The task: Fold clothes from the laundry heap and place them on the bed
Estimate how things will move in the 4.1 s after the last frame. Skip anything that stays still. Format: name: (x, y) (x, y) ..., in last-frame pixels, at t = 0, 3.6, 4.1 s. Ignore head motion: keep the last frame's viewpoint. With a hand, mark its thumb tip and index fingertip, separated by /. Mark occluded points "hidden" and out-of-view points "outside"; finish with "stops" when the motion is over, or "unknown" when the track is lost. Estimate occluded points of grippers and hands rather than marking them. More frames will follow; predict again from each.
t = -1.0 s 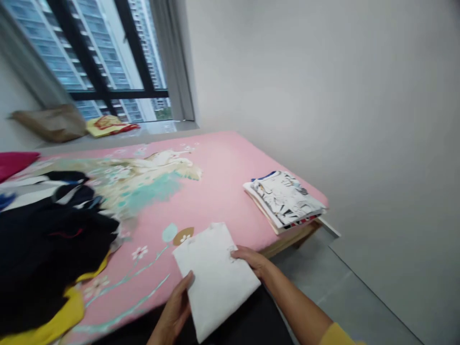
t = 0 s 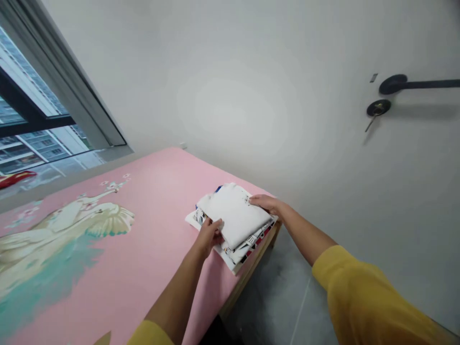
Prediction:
folded white garment: (234, 214) (165, 296) (165, 296)
right hand: (246, 199)/(247, 200) outside outside

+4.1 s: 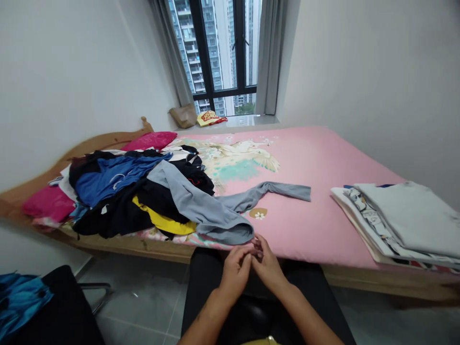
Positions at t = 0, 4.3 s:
gray-blue pants: (212, 209) outside
left hand: (247, 253)/(253, 248) (207, 299)/(217, 296)

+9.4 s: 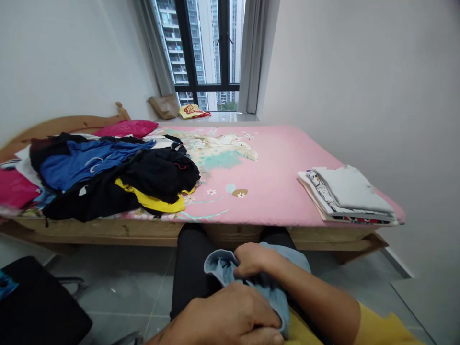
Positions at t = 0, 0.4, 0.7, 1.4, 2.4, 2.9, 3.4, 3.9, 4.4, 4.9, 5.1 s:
gray-blue pants: (264, 280) (263, 272) (268, 271) (276, 169) (251, 216) (252, 212) (255, 258) (258, 268) stops
left hand: outside/(258, 341) (223, 256)/(221, 246) (240, 287)/(240, 280) unknown
right hand: (238, 276)/(241, 270) (269, 219)/(270, 224) (271, 219)/(269, 220) (377, 43)/(348, 62) (252, 203)/(255, 192) (321, 169)/(309, 168) (318, 289)/(308, 289) (319, 331)/(292, 308) (300, 302)/(287, 298) (308, 321)/(295, 303) (305, 314)/(298, 310)

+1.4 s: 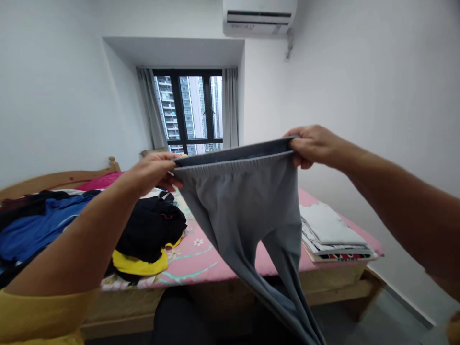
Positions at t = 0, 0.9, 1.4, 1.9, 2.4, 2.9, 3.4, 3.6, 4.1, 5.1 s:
gray-blue pants: (252, 218) (232, 268) (235, 263) (247, 322) (254, 338) (252, 334) (253, 335) (253, 335) (244, 312) (258, 303)
right hand: (289, 144)/(281, 148) (233, 253)/(237, 242) (285, 216)/(277, 215) outside outside outside outside outside (282, 268)/(282, 276) (245, 337)/(234, 327)

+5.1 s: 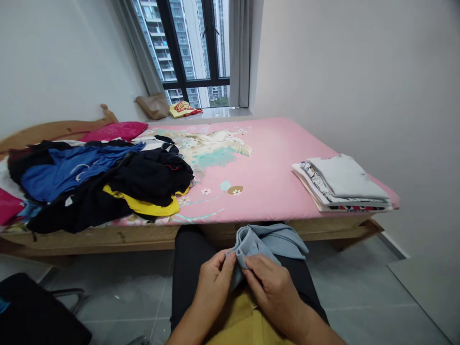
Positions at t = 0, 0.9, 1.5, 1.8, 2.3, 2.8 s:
gray-blue pants: (262, 246) (256, 253) (268, 174) (313, 76) (225, 93) (297, 64)
left hand: (238, 254)/(244, 257) (273, 288)/(286, 281) (240, 186)/(243, 183) (247, 195)/(248, 187) (187, 124)/(198, 127) (226, 182)/(236, 196)

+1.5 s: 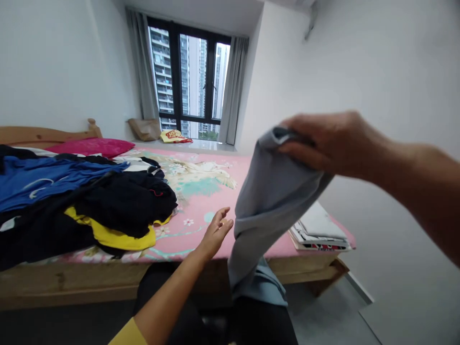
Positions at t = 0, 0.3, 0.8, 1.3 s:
gray-blue pants: (267, 216) (293, 155) (240, 156) (284, 146)
left hand: (234, 220)/(236, 218) (244, 231)/(244, 223) (209, 170)/(213, 171) (230, 218)/(235, 231)
right hand: (284, 148)/(277, 137) outside outside outside

